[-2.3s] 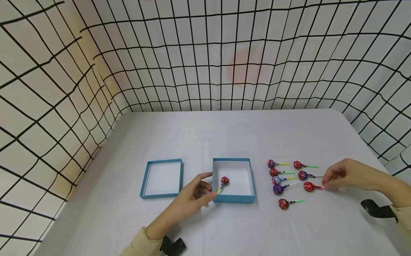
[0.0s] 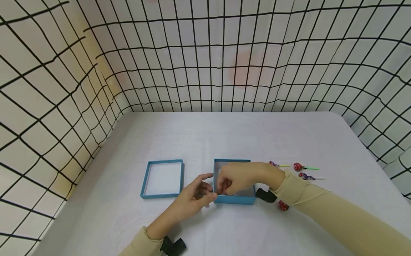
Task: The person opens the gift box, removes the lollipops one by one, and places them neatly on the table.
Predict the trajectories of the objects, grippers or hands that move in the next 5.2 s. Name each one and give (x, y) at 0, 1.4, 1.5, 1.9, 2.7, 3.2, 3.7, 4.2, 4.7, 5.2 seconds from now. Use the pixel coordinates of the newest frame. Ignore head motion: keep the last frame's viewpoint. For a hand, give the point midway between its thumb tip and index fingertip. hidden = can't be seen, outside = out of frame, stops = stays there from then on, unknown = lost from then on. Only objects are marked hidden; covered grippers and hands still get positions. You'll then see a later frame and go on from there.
red lollipop with yellow stick: hidden (222, 175) (223, 175) (224, 175) (222, 176) (221, 177) (222, 180) (223, 177) (226, 171) (248, 166)
right hand: (227, 195) (229, 189) (230, 190) (236, 187) (234, 177) (233, 180) (234, 181) (236, 177) (240, 172) (262, 171)

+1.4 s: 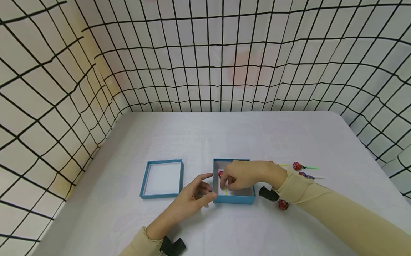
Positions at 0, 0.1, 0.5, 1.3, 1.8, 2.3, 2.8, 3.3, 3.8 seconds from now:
red lollipop with yellow stick: (222, 175) (222, 175) (223, 175) (221, 176) (220, 176) (221, 179) (222, 177) (225, 170) (247, 166)
right hand: (229, 189) (230, 190) (236, 187) (233, 176) (233, 180) (233, 181) (235, 177) (240, 172) (261, 170)

